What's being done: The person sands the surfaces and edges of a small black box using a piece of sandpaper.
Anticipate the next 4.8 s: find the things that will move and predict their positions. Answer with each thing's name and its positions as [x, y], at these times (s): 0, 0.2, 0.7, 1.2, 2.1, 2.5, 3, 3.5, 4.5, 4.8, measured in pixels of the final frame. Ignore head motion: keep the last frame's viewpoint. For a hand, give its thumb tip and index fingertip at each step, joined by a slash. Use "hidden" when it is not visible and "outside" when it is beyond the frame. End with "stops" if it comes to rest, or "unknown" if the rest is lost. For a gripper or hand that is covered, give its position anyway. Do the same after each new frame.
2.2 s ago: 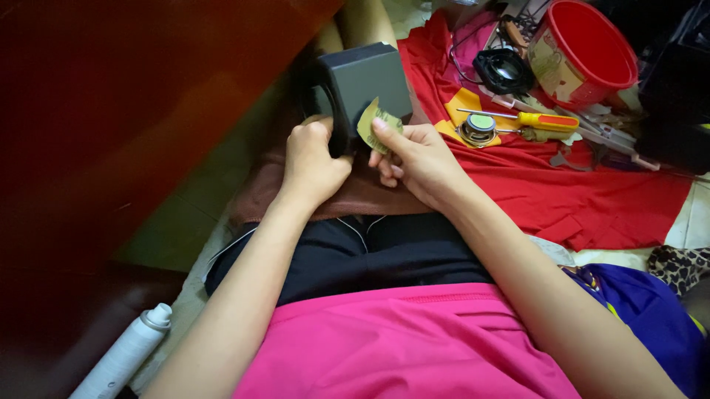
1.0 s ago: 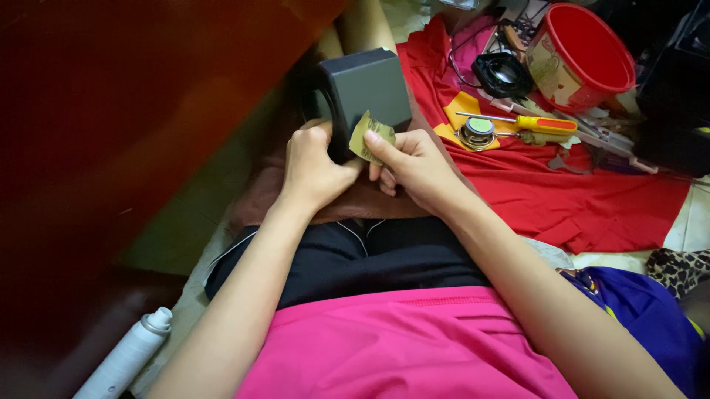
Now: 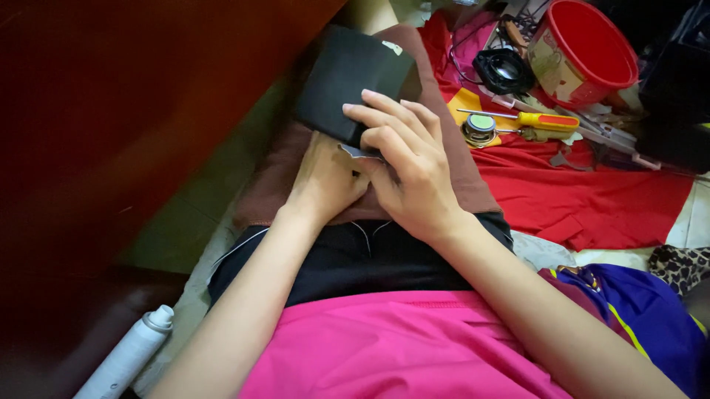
small black box: [355, 83] [357, 84] [360, 89] [356, 86] [373, 87] stops
piece of yellowish sandpaper: [358, 152] [351, 159] [353, 161] [401, 114] [414, 112] [409, 118] [401, 129] [397, 135] [407, 128] [402, 135]
left hand: [365, 166]/[365, 140] [370, 166]/[366, 135] [383, 166]/[378, 146] [403, 168]/[390, 123] [393, 137]/[375, 130] [386, 146]/[372, 128] [388, 133]/[376, 133] stops
right hand: [355, 158]/[364, 152] [345, 162]/[354, 160] [349, 169]/[356, 167] [403, 115]/[410, 117] [403, 110]/[414, 113] [399, 120]/[414, 122] [389, 133]/[404, 139] [387, 148]/[407, 148] [394, 125]/[416, 142] [385, 140]/[422, 149]

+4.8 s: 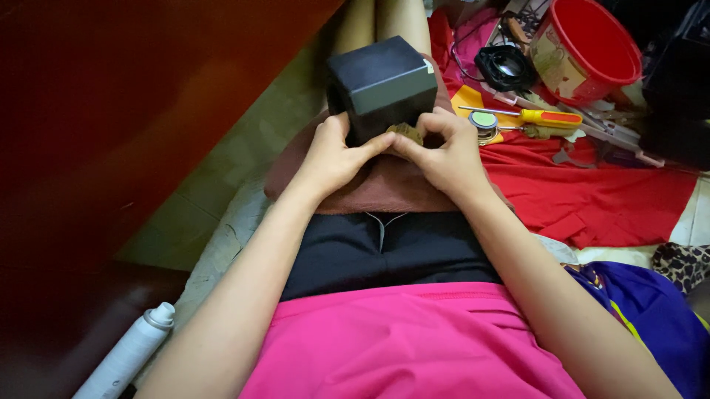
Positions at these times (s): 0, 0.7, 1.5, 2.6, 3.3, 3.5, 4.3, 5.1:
piece of yellowish sandpaper: [404, 134] [400, 137] [401, 138] [412, 128] [400, 142] [405, 139] [407, 140] [423, 124]
left hand: [391, 135]/[376, 129] [389, 134]/[374, 131] [392, 135]/[376, 132] [392, 134]/[376, 128] [393, 134]/[376, 131] [394, 132]/[376, 130] [393, 140]/[378, 132] [392, 160]/[373, 145]
right hand: [387, 139]/[423, 148] [384, 140]/[416, 149] [385, 144]/[417, 153] [396, 122]/[423, 142] [390, 130]/[419, 147] [393, 131]/[421, 150] [390, 134]/[418, 150] [442, 96]/[444, 125]

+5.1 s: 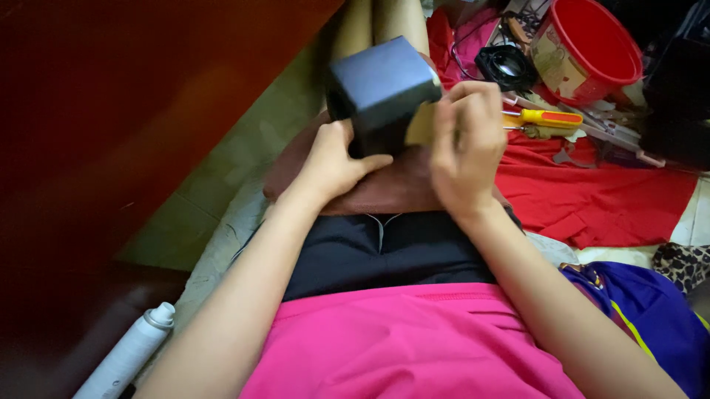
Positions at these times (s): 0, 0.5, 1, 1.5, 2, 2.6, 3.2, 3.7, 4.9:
small black box: [382, 91] [411, 101] [389, 99] [369, 91] [359, 89] [352, 89] [360, 88] stops
piece of yellowish sandpaper: [423, 125] [411, 148] [357, 152] [377, 136] [377, 132] [396, 124] [403, 124] [410, 121] [405, 129]
left hand: [391, 161]/[372, 146] [382, 158]/[388, 154] [376, 167]/[373, 151] [396, 157]/[363, 148] [387, 154]/[364, 139] [380, 156]/[356, 134] [380, 155]/[356, 141] [377, 156]/[352, 145] [379, 156]/[357, 141]
right hand: [441, 98]/[443, 126] [410, 124]/[434, 136] [360, 147]/[374, 149] [375, 136]/[391, 132] [386, 136]/[378, 113] [389, 135]/[406, 96] [399, 129]/[412, 93] [401, 127]/[403, 106] [393, 137]/[390, 114]

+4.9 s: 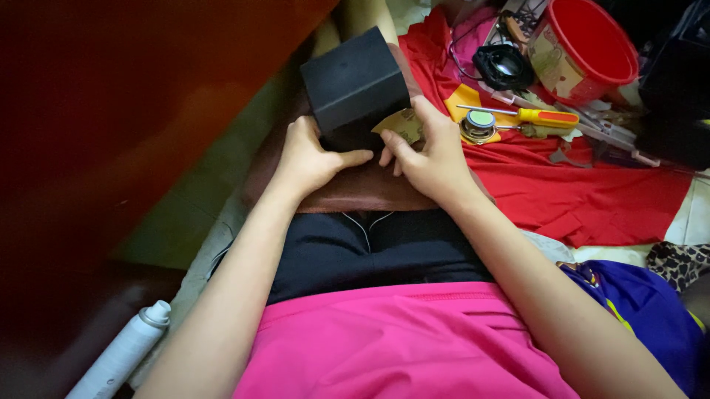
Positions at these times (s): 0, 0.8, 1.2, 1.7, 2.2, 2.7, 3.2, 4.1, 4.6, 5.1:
small black box: [355, 85] [355, 82] [354, 90] [359, 85] [348, 72] [384, 78] [384, 89] [379, 92] stops
piece of yellowish sandpaper: [399, 125] [397, 125] [387, 139] [397, 134] [417, 113] [426, 126] [425, 131] [408, 134] stops
left hand: [373, 153]/[352, 138] [370, 148]/[350, 131] [349, 90]/[348, 128] [357, 100]/[340, 145] [350, 108]/[341, 120] [387, 153]/[373, 118] [389, 172]/[365, 158] stops
right hand: [387, 134]/[384, 110] [382, 136]/[385, 107] [375, 150]/[377, 119] [377, 134]/[388, 109] [389, 119]/[412, 86] [402, 113]/[426, 97] [402, 118]/[418, 111] [388, 126]/[402, 116] stops

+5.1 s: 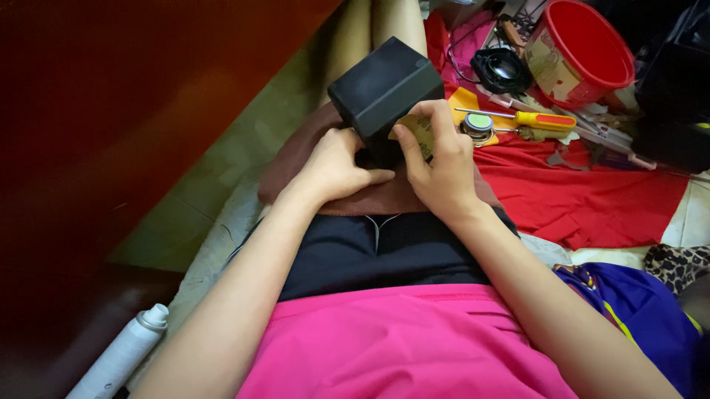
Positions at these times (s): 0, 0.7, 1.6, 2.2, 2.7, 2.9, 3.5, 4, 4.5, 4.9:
small black box: [385, 92] [385, 91] [387, 89] [383, 75] [384, 75] [380, 70] [381, 84] [379, 84] [374, 81] [373, 81]
left hand: [397, 170]/[371, 160] [394, 171]/[368, 160] [401, 159]/[375, 158] [388, 124]/[366, 129] [389, 125]/[369, 126] [383, 119]/[362, 119] [341, 91]/[346, 126] [339, 82]/[340, 134] [333, 78]/[338, 125] [330, 78]/[335, 124]
right hand: [396, 126]/[410, 114] [401, 120]/[421, 108] [404, 119]/[421, 108] [405, 120]/[423, 111] [406, 118]/[422, 110] [406, 119]/[423, 109] [407, 117]/[424, 107] [386, 134]/[398, 122] [394, 126]/[408, 114] [405, 120]/[422, 108]

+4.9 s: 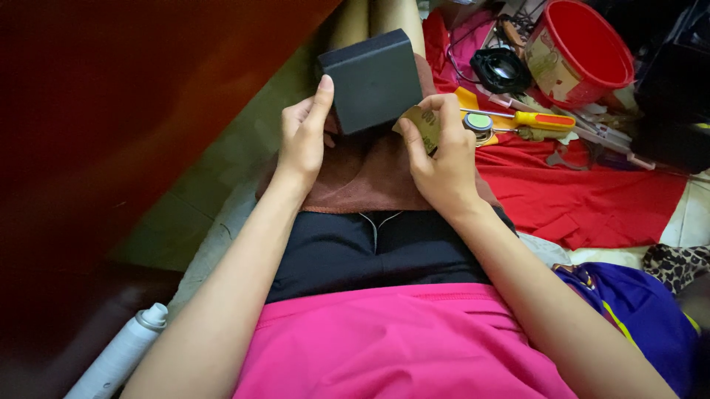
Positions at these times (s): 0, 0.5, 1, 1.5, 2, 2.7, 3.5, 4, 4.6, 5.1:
small black box: [371, 81] [371, 85] [380, 93] stops
piece of yellowish sandpaper: [420, 126] [426, 123] [427, 120] [427, 117] [439, 111] [440, 113] [431, 116] stops
left hand: [328, 78]/[333, 124] [363, 94]/[354, 136] [383, 120]/[364, 145] [362, 102]/[348, 150] [359, 95]/[349, 143] [361, 98]/[351, 142] [360, 101]/[353, 141] [361, 101]/[353, 139] [361, 99]/[350, 139] [371, 103]/[360, 136]
right hand: [403, 119]/[420, 107] [407, 119]/[429, 95] [415, 115]/[415, 100] [414, 108]/[412, 108] [431, 100]/[427, 106] [432, 97]/[430, 102] [418, 108]/[423, 105] [416, 105]/[422, 103] [420, 105]/[423, 102] [417, 106]/[421, 112]

